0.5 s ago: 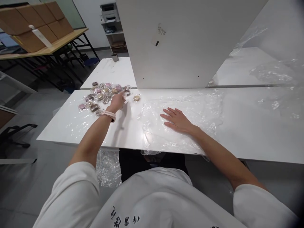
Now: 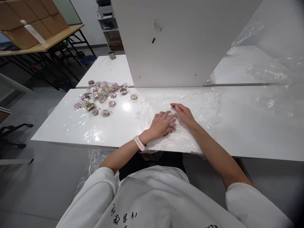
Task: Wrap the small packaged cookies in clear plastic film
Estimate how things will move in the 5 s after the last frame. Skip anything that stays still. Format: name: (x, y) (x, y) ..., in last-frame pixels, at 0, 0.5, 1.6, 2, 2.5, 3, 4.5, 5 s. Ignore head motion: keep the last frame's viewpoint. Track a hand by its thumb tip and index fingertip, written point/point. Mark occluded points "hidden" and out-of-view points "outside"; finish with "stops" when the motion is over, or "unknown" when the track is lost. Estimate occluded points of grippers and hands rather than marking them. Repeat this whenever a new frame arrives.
clear plastic film sheet: (180, 118) (176, 122) (175, 119) (176, 119) (174, 118) (172, 119) (167, 112) (165, 116)
pair of brown and pink packaged cookies: (169, 131) (170, 131) (170, 131) (164, 126) (163, 125) (164, 121) (164, 116) (165, 117)
left hand: (174, 127)/(174, 118) (147, 143)/(139, 130) (151, 139)/(155, 132) (156, 127)/(160, 123) (157, 126)/(159, 122) (156, 116)/(153, 113) (162, 126)/(168, 123) (160, 129)/(165, 121)
right hand: (176, 106)/(170, 104) (169, 121)/(164, 117) (190, 139)/(186, 127) (176, 128)/(170, 124) (171, 127)/(167, 121) (172, 118)/(172, 114) (165, 114)/(164, 113) (165, 134)/(160, 121)

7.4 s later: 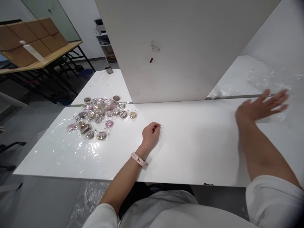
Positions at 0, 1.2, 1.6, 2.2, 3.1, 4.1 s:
clear plastic film sheet: (278, 101) (185, 136) (188, 153) (182, 146) stops
pair of yellow and brown packaged cookies: (129, 115) (129, 115) (129, 115) (129, 115) (133, 115) (176, 154)
left hand: (158, 128)/(160, 128) (136, 148)/(144, 140) (157, 183)/(159, 172) (143, 162)/(142, 153) (133, 119)/(132, 115) (151, 175)/(153, 163)
right hand: (246, 100)/(266, 91) (222, 138)/(223, 130) (273, 160)/(255, 152) (189, 155)/(184, 134) (186, 144)/(183, 130) (212, 212)/(195, 171)

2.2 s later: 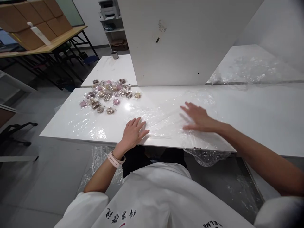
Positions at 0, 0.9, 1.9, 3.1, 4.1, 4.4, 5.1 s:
clear plastic film sheet: (181, 120) (181, 120) (181, 120) (177, 114) (175, 117) (174, 118) (182, 116)
pair of yellow and brown packaged cookies: (133, 95) (137, 95) (173, 120) (173, 121) (169, 116) (171, 118) (176, 119)
left hand: (146, 129)/(145, 124) (138, 99)/(137, 96) (152, 138)/(154, 129) (167, 131)/(174, 120) (164, 114)/(163, 116) (164, 122)/(165, 118) (174, 121)/(179, 113)
right hand: (185, 127)/(182, 111) (183, 119)/(181, 109) (196, 156)/(187, 131) (175, 131)/(171, 118) (176, 115)/(173, 114) (178, 114)/(176, 114) (178, 115)/(173, 115)

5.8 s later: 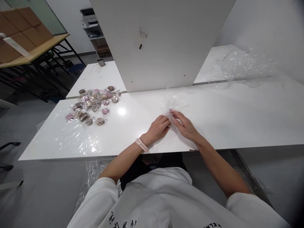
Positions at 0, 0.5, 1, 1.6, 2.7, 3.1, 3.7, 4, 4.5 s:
clear plastic film sheet: (171, 114) (163, 118) (159, 118) (161, 120) (208, 89) hidden hidden hidden hidden
clear plastic film sheet: hidden hidden hidden hidden hidden (251, 64) (234, 83) (221, 98) (184, 117)
pair of yellow and brown packaged cookies: (166, 124) (164, 125) (160, 121) (160, 122) (208, 89) hidden hidden hidden hidden
left hand: (168, 126)/(170, 126) (164, 129)/(167, 119) (159, 119)/(155, 117) (160, 117)/(165, 116) (158, 107)/(160, 107) (157, 109)/(160, 109) (157, 108)/(160, 109) (171, 119)/(171, 112) (121, 128)/(126, 125)
right hand: (173, 119)/(168, 110) (165, 130)/(160, 121) (163, 119)/(162, 117) (163, 127)/(160, 118) (206, 89)/(214, 82) (194, 79)/(196, 70) (200, 123)/(200, 114) (187, 137)/(181, 128) (235, 100)/(237, 96)

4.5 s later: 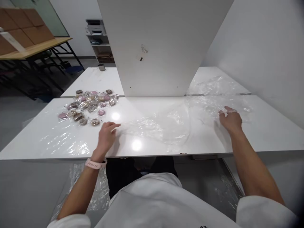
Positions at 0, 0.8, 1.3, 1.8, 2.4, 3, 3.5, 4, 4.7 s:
clear plastic film sheet: (176, 122) (162, 125) (153, 127) stops
pair of tan packaged cookies: hidden hidden (119, 105) (119, 105) (119, 105) (126, 102) (150, 111) (154, 137) (154, 137)

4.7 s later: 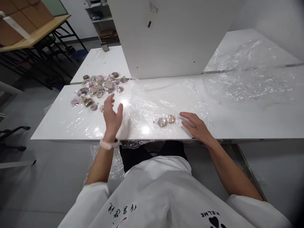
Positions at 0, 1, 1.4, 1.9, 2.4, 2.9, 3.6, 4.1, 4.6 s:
clear plastic film sheet: (167, 111) (168, 106) (168, 103) (165, 104) (165, 110) (164, 111) (163, 105) (165, 104) (176, 104)
pair of tan packaged cookies: (166, 120) (166, 120) (166, 120) (162, 117) (163, 118) (162, 115) (160, 105) (157, 103) (166, 102)
left hand: (126, 112)/(121, 99) (128, 119)/(127, 123) (128, 116)/(127, 114) (158, 122)/(160, 116) (155, 119)/(151, 113) (151, 111)/(150, 113) (149, 103)/(149, 103) unknown
right hand: (182, 125)/(178, 116) (187, 135)/(184, 124) (204, 100)/(205, 92) (172, 120)/(166, 115) (175, 116)/(174, 112) (176, 112)/(176, 115) (167, 103)/(165, 104) (162, 111)/(156, 106) (180, 117)/(176, 113)

